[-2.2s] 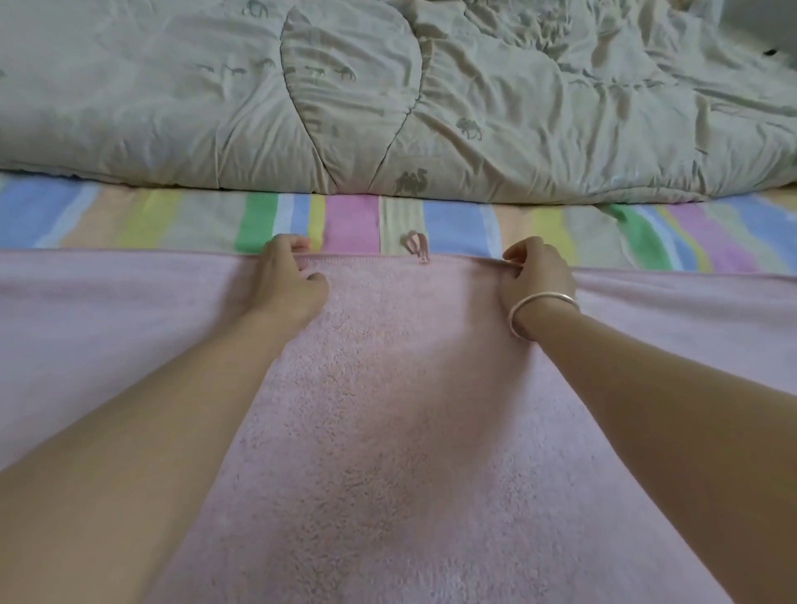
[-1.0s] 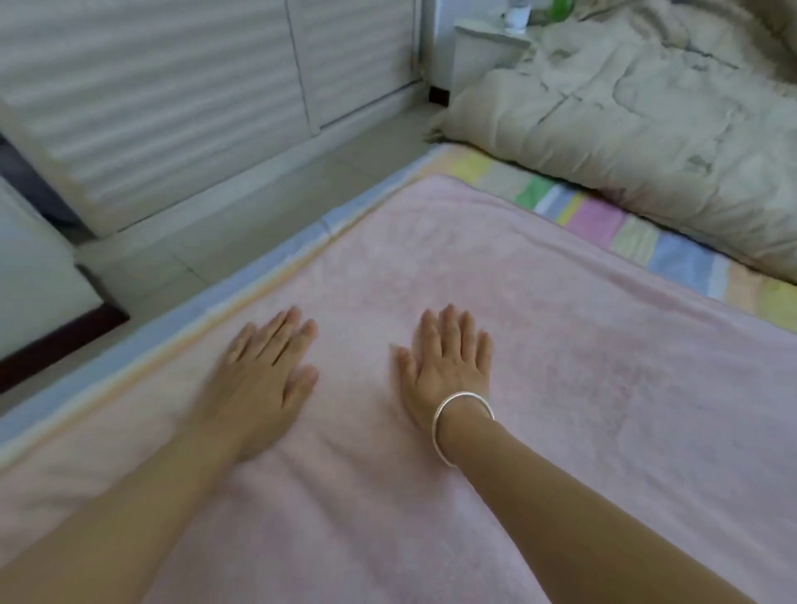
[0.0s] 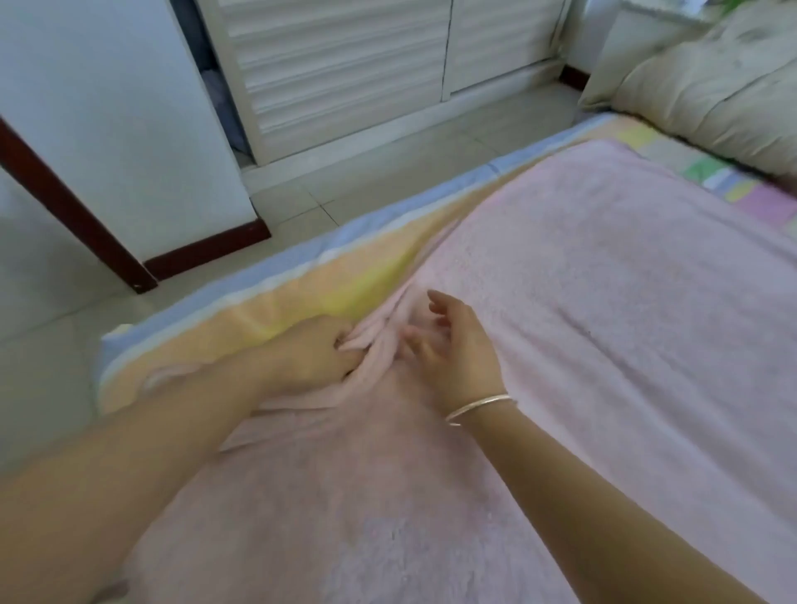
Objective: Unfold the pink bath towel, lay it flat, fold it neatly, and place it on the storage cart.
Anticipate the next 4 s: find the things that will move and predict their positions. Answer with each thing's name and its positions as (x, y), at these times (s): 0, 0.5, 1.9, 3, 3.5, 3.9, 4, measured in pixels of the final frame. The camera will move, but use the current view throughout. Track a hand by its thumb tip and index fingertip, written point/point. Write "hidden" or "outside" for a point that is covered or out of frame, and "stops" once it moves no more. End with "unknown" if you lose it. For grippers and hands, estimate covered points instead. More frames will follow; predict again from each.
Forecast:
pink bath towel: (511, 399) outside hidden hidden hidden hidden hidden
left hand: (374, 349)/(349, 363) outside unknown
right hand: (408, 331)/(424, 298) outside unknown

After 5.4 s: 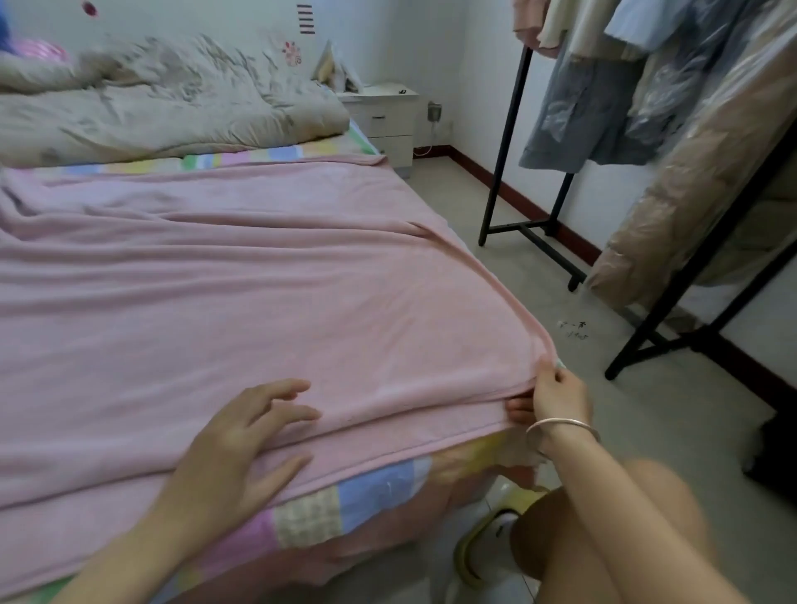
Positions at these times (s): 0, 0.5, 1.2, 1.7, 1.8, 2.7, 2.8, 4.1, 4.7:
pink bath towel: (249, 311) (223, 315) (224, 312) (226, 316) (225, 317) (252, 317) (256, 317) (242, 308) (245, 307)
left hand: (309, 450)/(315, 425) (281, 432)/(271, 408) (310, 423)/(311, 414) (325, 497)/(318, 475) (324, 499)/(318, 478) (5, 511)/(36, 487) outside outside outside
right hand: (546, 358)/(529, 379) (544, 344)/(530, 372) (549, 340)/(545, 347) (566, 367)/(562, 378) (565, 370)/(561, 381) (175, 423)/(172, 379) (75, 463)/(108, 404) outside outside

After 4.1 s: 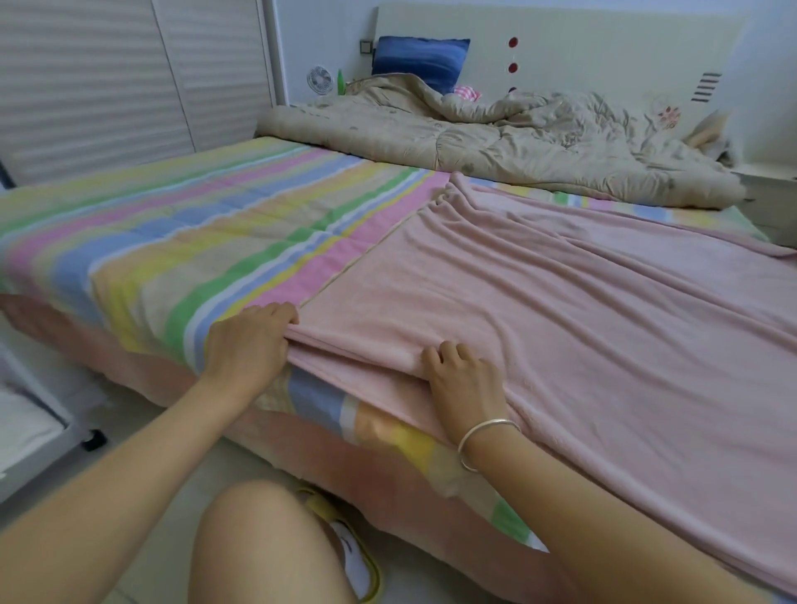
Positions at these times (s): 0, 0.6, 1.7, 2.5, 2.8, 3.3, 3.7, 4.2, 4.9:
pink bath towel: (573, 336) (576, 337) (563, 340) (563, 340) (558, 324) (561, 330) (556, 340) (574, 360) (582, 362)
left hand: (272, 346)/(291, 326) (302, 381)/(314, 352) (535, 409)/(528, 413) (641, 293)/(635, 297) (699, 289)/(704, 280) (755, 300)/(740, 296) (741, 309)/(737, 295) outside outside
right hand: (446, 373)/(439, 377) (428, 433)/(418, 404) (656, 494)/(641, 465) (789, 325)/(789, 312) (796, 322)/(769, 327) (796, 328)/outside outside outside outside

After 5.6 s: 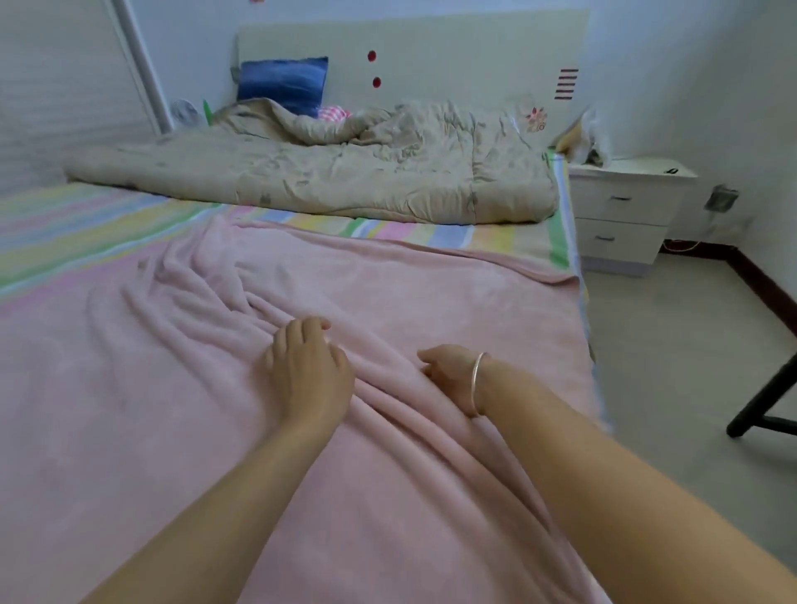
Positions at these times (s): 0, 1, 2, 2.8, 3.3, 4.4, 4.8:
pink bath towel: (286, 417) (316, 369) (321, 365) (390, 318) (420, 310) (430, 305) (436, 309)
left hand: (324, 352)/(326, 334) (336, 380)/(320, 355) (333, 378)/(321, 351) (482, 284)/(490, 280) (503, 241)/(499, 239) (482, 244)/(478, 244) (489, 242)/(476, 249)
right hand: (419, 353)/(398, 385) (530, 283)/(529, 290) (553, 252)/(558, 252) (541, 274)/(535, 253) (536, 247)/(533, 271) (542, 271)/(550, 270) (560, 267)/(566, 275)

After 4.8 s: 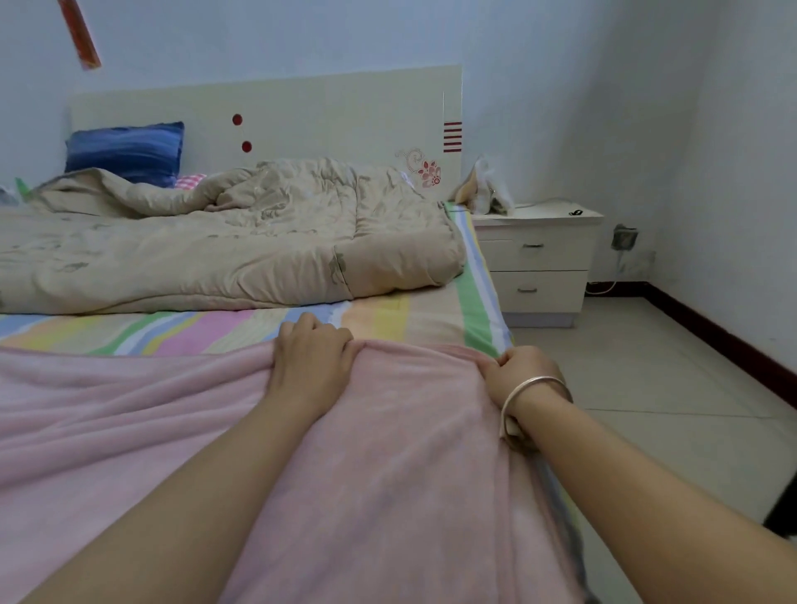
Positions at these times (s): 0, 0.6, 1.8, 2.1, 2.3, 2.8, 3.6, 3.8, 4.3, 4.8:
pink bath towel: (268, 486) (138, 560) outside outside outside outside outside stops
left hand: (360, 332)/(343, 345) (369, 439)/(358, 422) unknown
right hand: (485, 357)/(497, 367) (539, 401)/(545, 414) outside unknown

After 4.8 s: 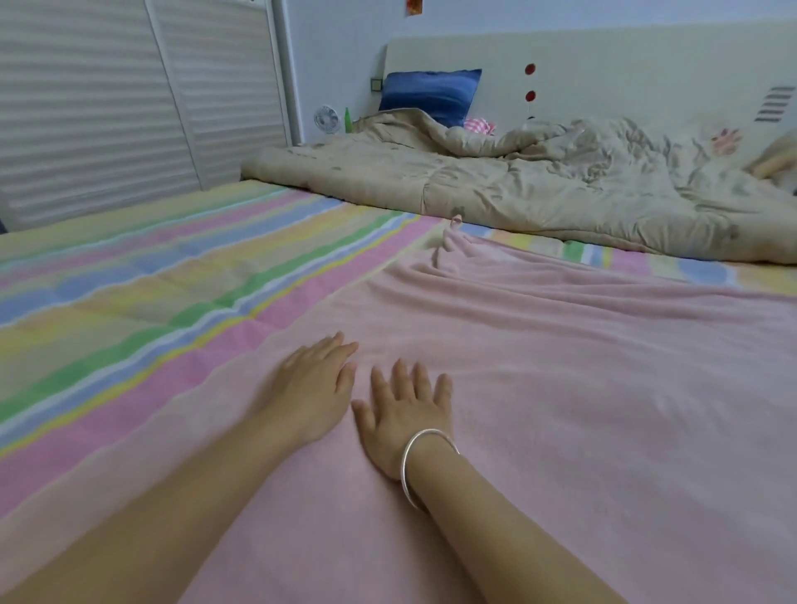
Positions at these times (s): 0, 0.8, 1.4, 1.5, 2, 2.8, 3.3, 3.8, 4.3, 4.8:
pink bath towel: (523, 411) (523, 411) (525, 387) (531, 384) (535, 383) (515, 366) (536, 366) (566, 406) (580, 425) (575, 412)
left hand: (352, 356)/(358, 334) (239, 392)/(279, 351) (365, 284)/(378, 275) (379, 277)/(383, 270) (429, 256)/(428, 243) (424, 253)/(421, 255) (420, 259)/(416, 263) (537, 250)/(550, 234) (568, 275)/(565, 266) (563, 258)/(560, 254)
right hand: (362, 398)/(380, 360) (393, 416)/(433, 391) (418, 300)/(398, 277) (441, 286)/(423, 268) (453, 221)/(458, 233) (442, 231)/(450, 239) (466, 254)/(482, 249) (630, 276)/(624, 269) (661, 288)/(658, 289) (695, 265)/(690, 268)

